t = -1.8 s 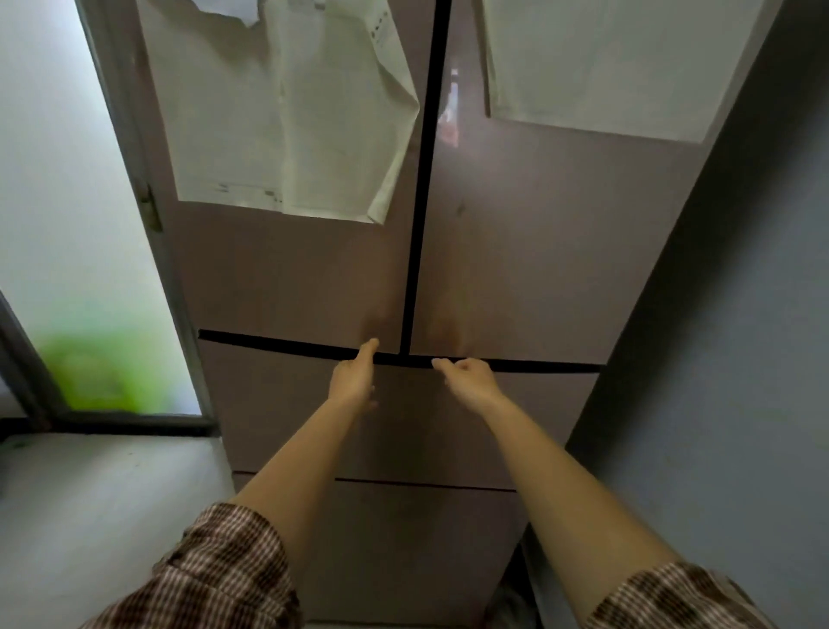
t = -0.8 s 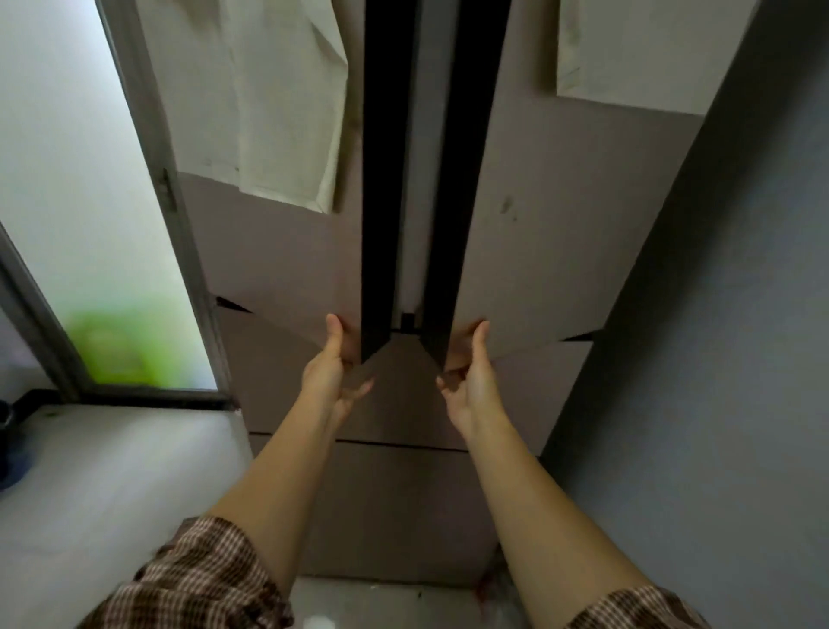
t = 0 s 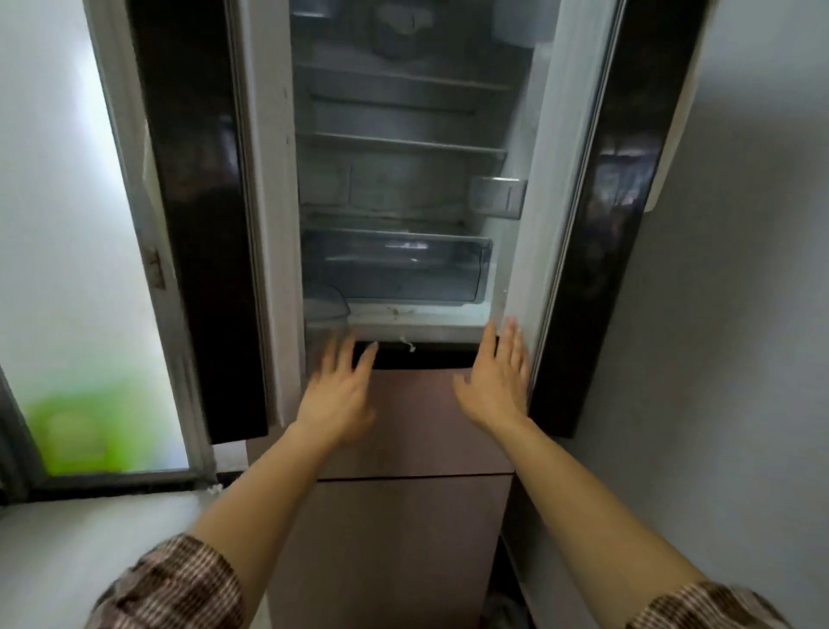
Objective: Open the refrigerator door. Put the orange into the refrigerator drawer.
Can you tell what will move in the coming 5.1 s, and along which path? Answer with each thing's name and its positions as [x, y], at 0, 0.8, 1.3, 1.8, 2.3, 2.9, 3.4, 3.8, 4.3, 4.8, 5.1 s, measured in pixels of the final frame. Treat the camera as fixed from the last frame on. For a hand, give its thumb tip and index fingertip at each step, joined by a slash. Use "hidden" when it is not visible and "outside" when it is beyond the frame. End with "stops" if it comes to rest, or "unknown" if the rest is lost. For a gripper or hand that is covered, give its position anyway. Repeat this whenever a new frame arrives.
left upper refrigerator door: [220, 214] [122, 176] [153, 189] stops
right upper refrigerator door: [602, 214] [665, 183] [631, 196] stops
left hand: [368, 393]/[369, 331] [235, 390]/[186, 336] [253, 382]/[220, 324] outside unknown
right hand: [460, 369]/[497, 316] [560, 382]/[604, 335] [428, 371]/[446, 324] outside unknown

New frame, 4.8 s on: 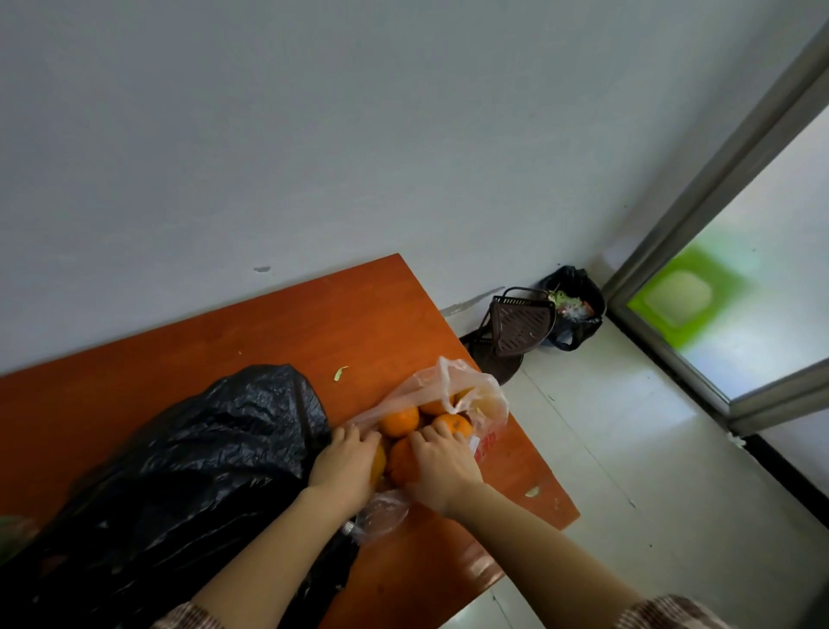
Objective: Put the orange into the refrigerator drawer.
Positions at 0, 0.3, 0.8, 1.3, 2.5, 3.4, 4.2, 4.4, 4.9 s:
orange: [374, 463] [375, 460] [417, 407] outside hidden hidden hidden hidden hidden
orange: [404, 460] [405, 462] [480, 430] outside hidden hidden hidden hidden hidden
left hand: [371, 474]/[379, 432] [372, 473]/[372, 432] [444, 444]/[427, 381] outside unknown
right hand: [405, 475]/[410, 442] [411, 487]/[408, 435] [455, 462]/[487, 396] outside unknown

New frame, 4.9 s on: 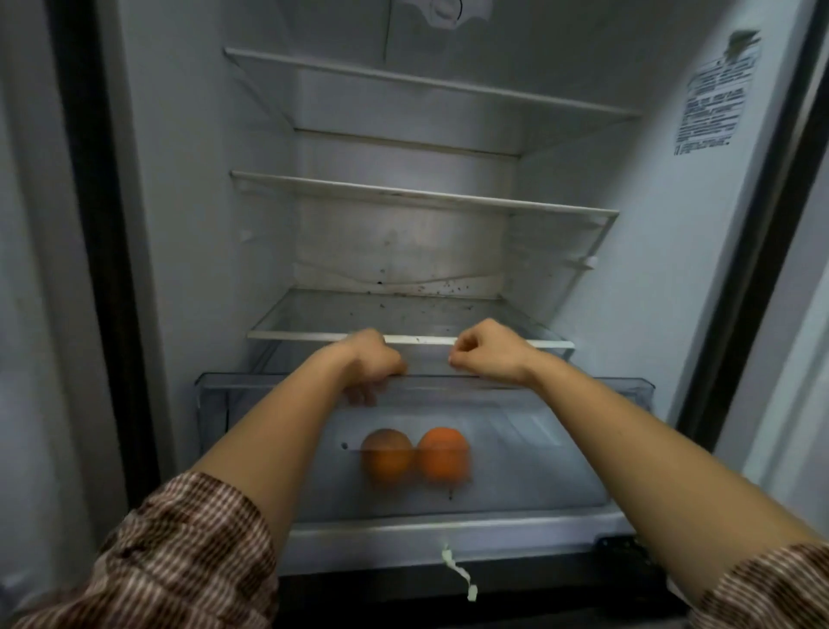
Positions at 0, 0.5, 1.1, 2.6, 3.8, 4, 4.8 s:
left hand: [398, 367]/[388, 386] [346, 495]/[335, 451] unknown
right hand: [453, 361]/[453, 370] [424, 471]/[423, 448] unknown

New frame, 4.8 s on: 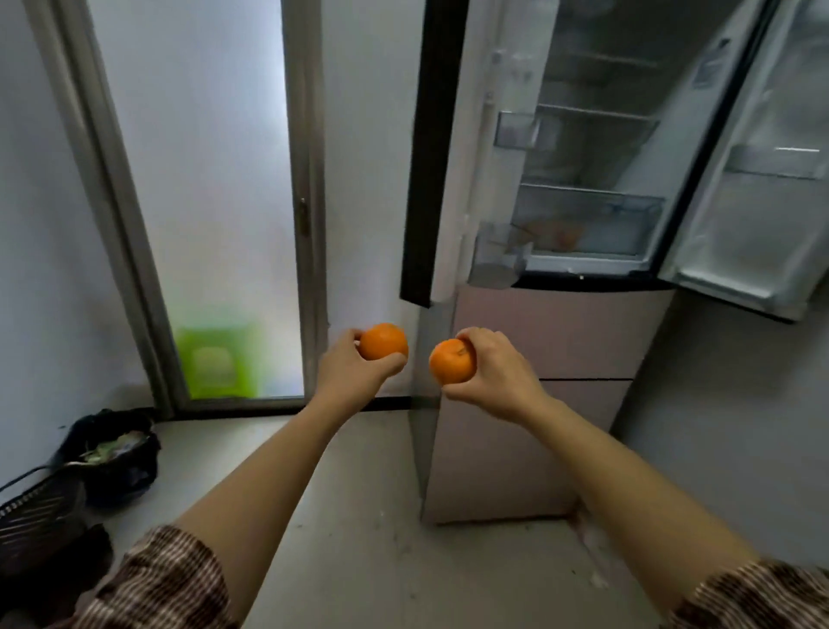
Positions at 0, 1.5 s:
orange: [383, 344] [598, 177]
orange: [452, 362] [626, 178]
left hand: [404, 355]/[372, 329] [610, 178]/[594, 167]
right hand: [440, 388]/[454, 334] [618, 181]/[629, 183]

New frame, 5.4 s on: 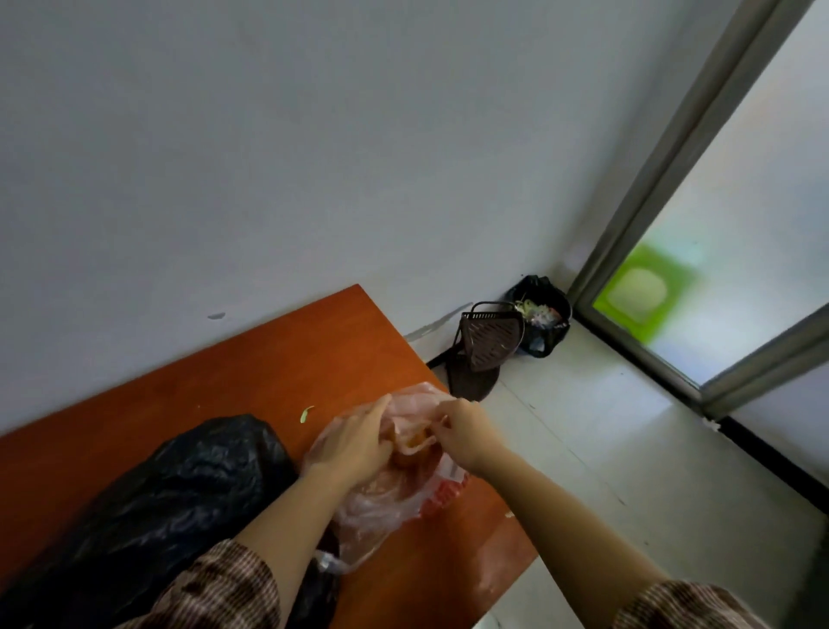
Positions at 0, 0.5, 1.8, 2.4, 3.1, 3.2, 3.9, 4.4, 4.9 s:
orange: [409, 449] [407, 429] [405, 445] [450, 426] outside hidden hidden hidden hidden
yellowish orange: [445, 422] [445, 422] [436, 433] [540, 448] hidden hidden hidden hidden hidden
translucent plastic bag with red print: [395, 467] [407, 433] [397, 434] stops
left hand: [388, 435]/[386, 387] [420, 440]/[413, 376] [413, 467]/[401, 419] [476, 468]/[449, 401] unknown
right hand: [441, 422]/[431, 430] [455, 399]/[474, 390] [443, 449]/[442, 407] [517, 473]/[546, 431] unknown

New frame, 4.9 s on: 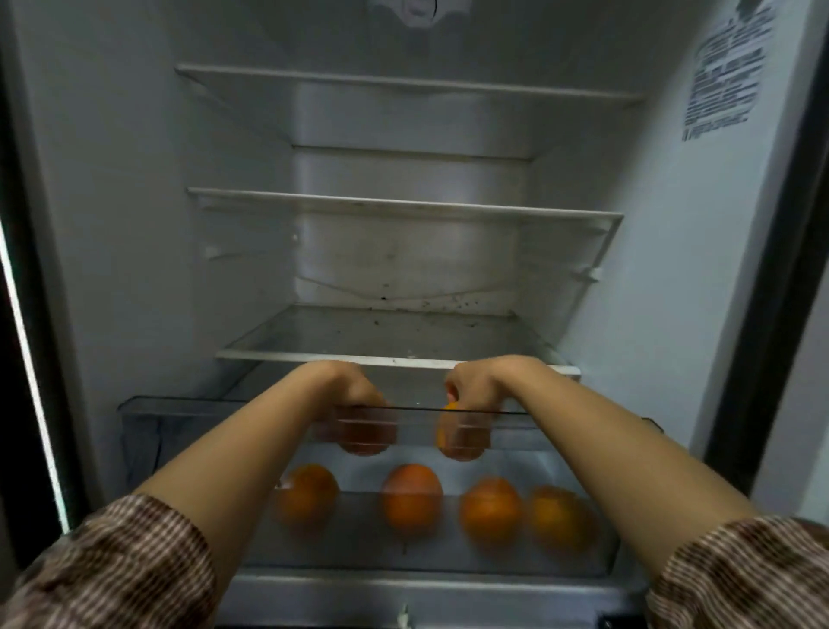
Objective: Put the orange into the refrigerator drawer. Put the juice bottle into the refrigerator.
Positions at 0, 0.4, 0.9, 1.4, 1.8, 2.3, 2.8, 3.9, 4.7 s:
clear refrigerator drawer: [389, 486] [389, 486] [392, 489] [396, 436] [402, 417] [415, 430] [415, 430] hidden hidden
orange: [364, 429] [362, 459] hidden hidden hidden [370, 393] [370, 393] hidden hidden
yellowish orange: [462, 432] [464, 463] [441, 503] [441, 503] [441, 503] [441, 503] hidden hidden hidden
left hand: [390, 432]/[368, 447] [382, 414]/[374, 421] [362, 419]/[368, 400] [385, 394]/[382, 360] [390, 383]/[386, 353] [287, 481]/[281, 405] unknown
right hand: [449, 420]/[463, 411] [458, 426]/[457, 428] [443, 396]/[460, 415] [428, 394]/[434, 359] [429, 382]/[432, 348] [347, 471]/[365, 401] unknown

